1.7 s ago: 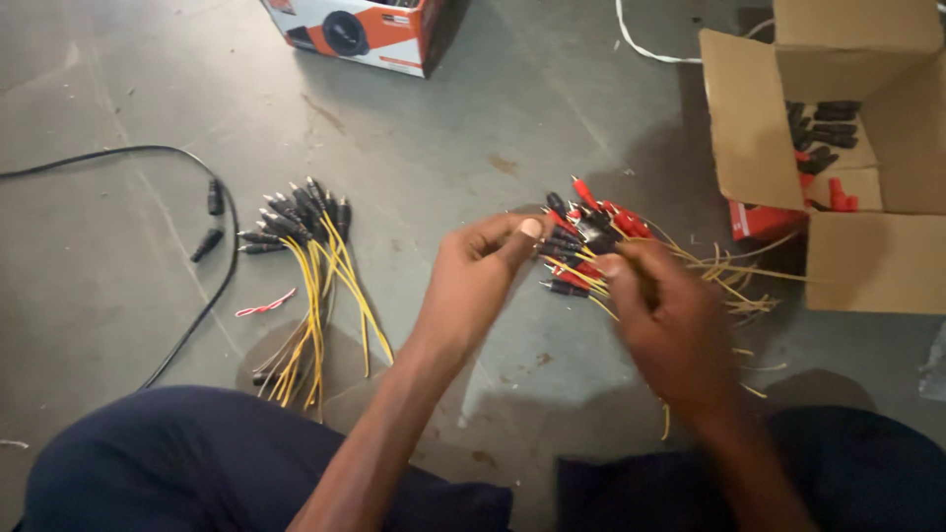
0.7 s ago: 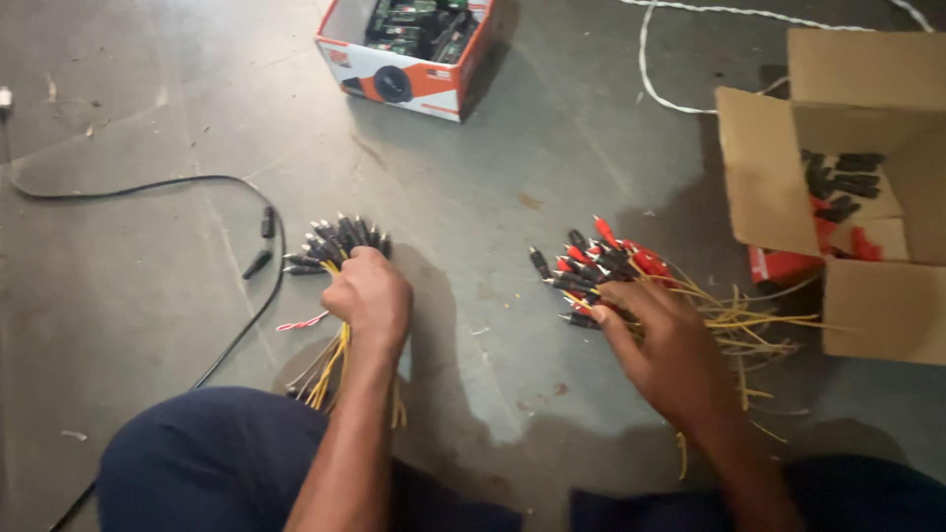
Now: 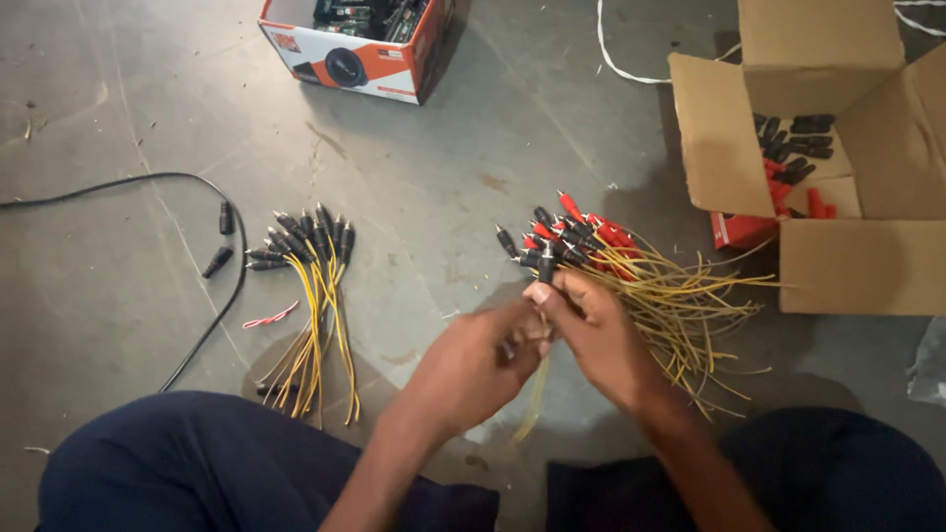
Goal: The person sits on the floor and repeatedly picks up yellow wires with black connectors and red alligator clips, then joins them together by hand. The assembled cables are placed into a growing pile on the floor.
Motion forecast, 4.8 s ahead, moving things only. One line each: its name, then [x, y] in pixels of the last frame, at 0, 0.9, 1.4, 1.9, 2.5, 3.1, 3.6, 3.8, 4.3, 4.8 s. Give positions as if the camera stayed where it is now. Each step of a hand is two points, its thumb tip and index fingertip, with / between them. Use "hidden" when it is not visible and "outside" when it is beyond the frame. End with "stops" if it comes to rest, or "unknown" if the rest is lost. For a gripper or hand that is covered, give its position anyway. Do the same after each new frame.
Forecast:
left hand: [541, 348]/[532, 341] [519, 296]/[527, 292] [510, 280]/[500, 297] [503, 270]/[501, 307] [498, 264]/[515, 281] [512, 274]/[522, 281] [520, 283]/[538, 286] [517, 277]/[534, 280] [492, 261]/[513, 262] [518, 273]/[535, 274]
right hand: [534, 291]/[534, 303] [558, 300]/[562, 323] [536, 312]/[541, 284] [543, 310]/[543, 282] [541, 307]/[540, 306] [546, 318]/[548, 286] [555, 300]/[538, 304] [551, 300]/[537, 297] [565, 308]/[540, 290] [558, 311]/[556, 299]

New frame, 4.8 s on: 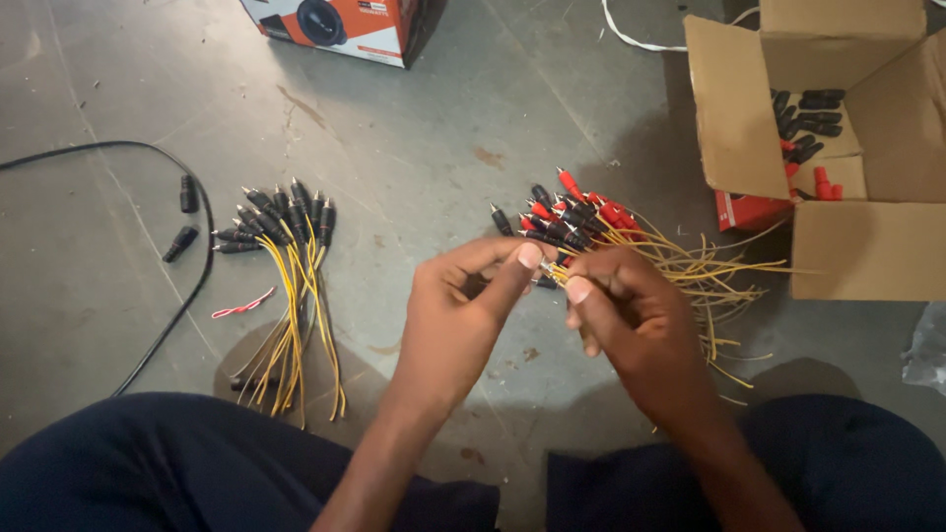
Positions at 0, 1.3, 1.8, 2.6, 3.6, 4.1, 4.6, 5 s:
right hand: [575, 294]/[572, 281] [584, 301]/[597, 285] [587, 299]/[593, 281] [567, 298]/[564, 272] [569, 298]/[565, 274] [583, 287]/[573, 297] [561, 295]/[559, 263] [562, 298]/[562, 259]

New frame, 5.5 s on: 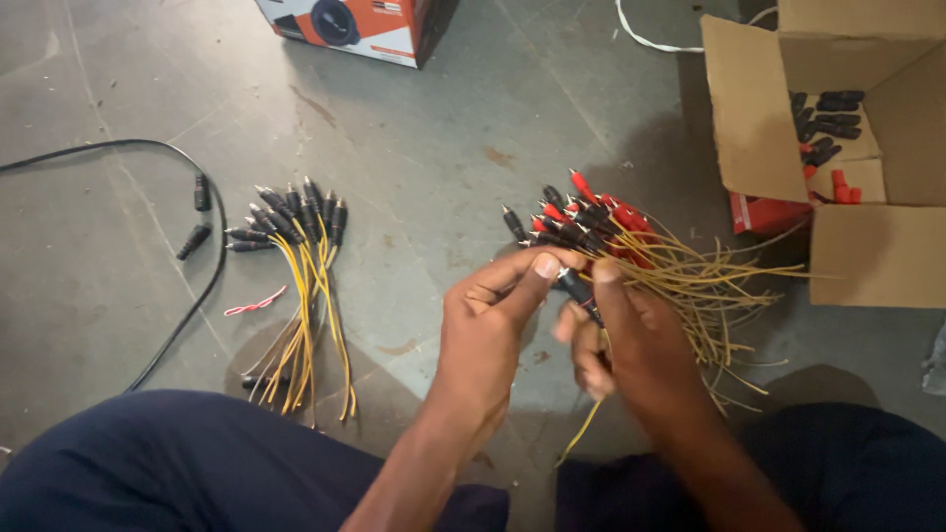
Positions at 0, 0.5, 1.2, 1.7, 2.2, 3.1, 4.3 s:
yellow wire with black plug: [588, 303] [579, 295] [569, 286] [595, 258] hidden hidden hidden
yellow wire with black plug: hidden hidden hidden hidden hidden [380, 245] [589, 300]
left hand: [548, 260]/[571, 258] [546, 258]/[568, 255] [544, 258]/[564, 258] [525, 247]/[533, 255] [428, 272]/[380, 269] [389, 270]/[369, 261] [557, 294]/[550, 285]
right hand: [603, 272]/[554, 301] [563, 288]/[550, 306] [569, 291]/[572, 288] [600, 278]/[598, 266] [632, 271]/[638, 230] [640, 282]/[637, 263] [602, 285]/[589, 322]

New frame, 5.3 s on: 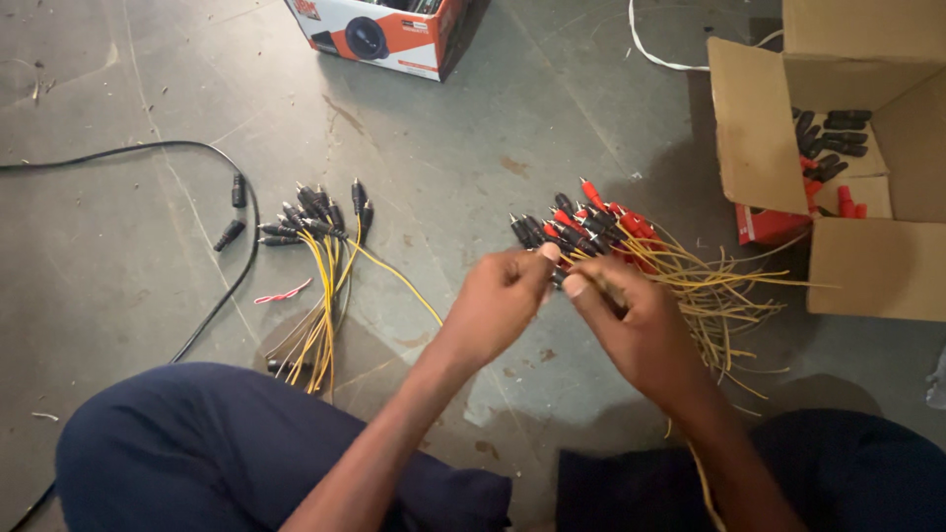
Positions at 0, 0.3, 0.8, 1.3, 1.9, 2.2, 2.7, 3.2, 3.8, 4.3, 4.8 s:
yellow wire with black plug: [591, 287] [592, 294] [583, 287] [589, 290] [598, 285] [593, 283] [584, 273] [582, 272] [577, 275] [664, 248] hidden
left hand: [549, 246]/[534, 301] [533, 247]/[521, 305] [546, 252]/[544, 274] [539, 244]/[552, 251] [543, 238]/[555, 240] [557, 252]/[570, 250] [563, 256]/[574, 252] [564, 256]/[577, 251] [558, 260]/[567, 251] [518, 265]/[500, 269] [421, 272]/[401, 277]
right hand: [567, 283]/[566, 275] [564, 298]/[575, 270] [573, 288]/[572, 273] [571, 280]/[566, 279] [585, 294]/[575, 247] [588, 293]/[585, 269] [598, 277]/[588, 271] [594, 275]/[581, 297] [588, 272]/[578, 296] [650, 254]/[657, 248] [590, 266]/[608, 224]

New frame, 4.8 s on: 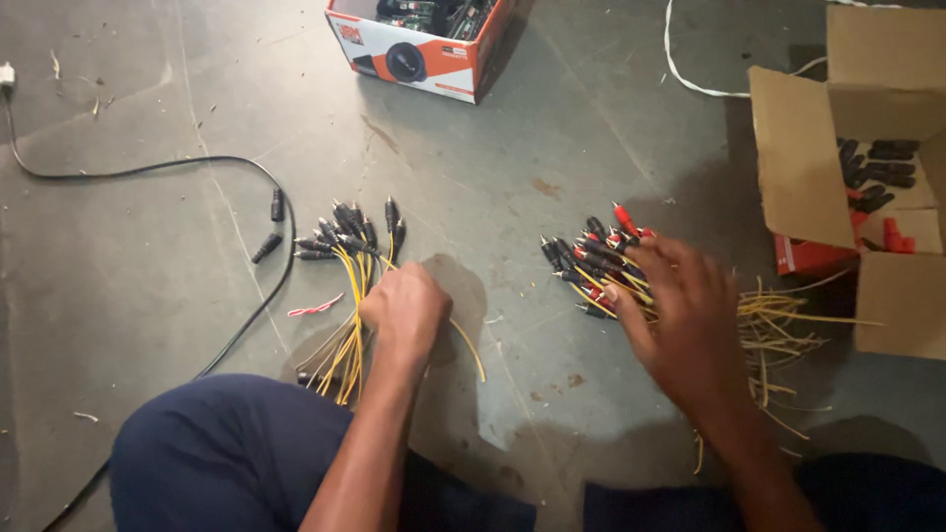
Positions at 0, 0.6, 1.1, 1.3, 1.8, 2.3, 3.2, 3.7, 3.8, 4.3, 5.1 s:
yellow wire with black plug: [402, 278] [590, 289] [609, 283] [616, 287] [616, 294] [621, 292] [620, 308] [619, 303] [619, 303] [633, 309] [620, 315]
left hand: [442, 287]/[422, 290] [580, 368]/[582, 350] [557, 273]/[558, 268] [574, 283]/[576, 275] [575, 278]/[573, 286] [564, 260]/[552, 311] [565, 261]/[550, 300] [573, 260]/[553, 298] [571, 256]/[558, 296] [565, 256]/[549, 287] [594, 297]/[577, 311]
right hand: [612, 291]/[632, 250] [588, 288]/[560, 292] [619, 291]/[593, 318] [622, 292]/[600, 322] [622, 299]/[614, 319] [608, 308]/[617, 286] [598, 314]/[608, 286] [599, 309]/[600, 307] [600, 309]/[601, 312] [606, 326]/[598, 296] [619, 310]/[597, 310]

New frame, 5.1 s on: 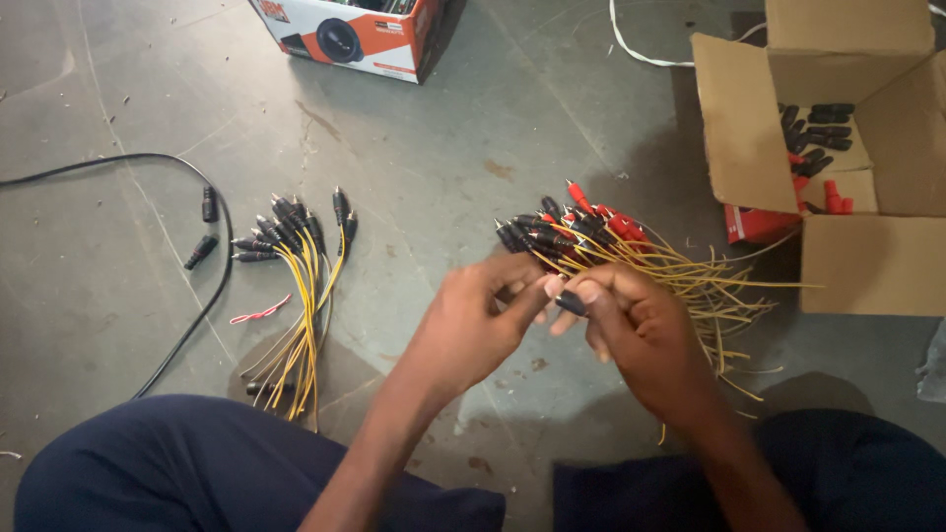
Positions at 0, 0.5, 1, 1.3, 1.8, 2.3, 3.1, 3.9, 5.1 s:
yellow wire with black plug: [579, 306] [576, 295] [585, 314] [584, 323] [576, 296] [562, 288] hidden hidden hidden
yellow wire with black plug: hidden hidden hidden hidden hidden hidden hidden [333, 218] [584, 282]
left hand: [556, 283]/[540, 298] [553, 272]/[552, 281] [551, 278]/[564, 267] [549, 274]/[565, 268] [541, 267]/[553, 258] [514, 255]/[541, 251] [399, 262]/[361, 269] [311, 201]/[304, 212] [538, 284]/[512, 282]
right hand: [584, 294]/[561, 294] [587, 290]/[567, 303] [592, 278]/[555, 295] [584, 289]/[566, 319] [560, 295]/[565, 274] [559, 298]/[553, 292] [590, 276]/[591, 242] [576, 279]/[575, 265] [600, 271]/[576, 280]

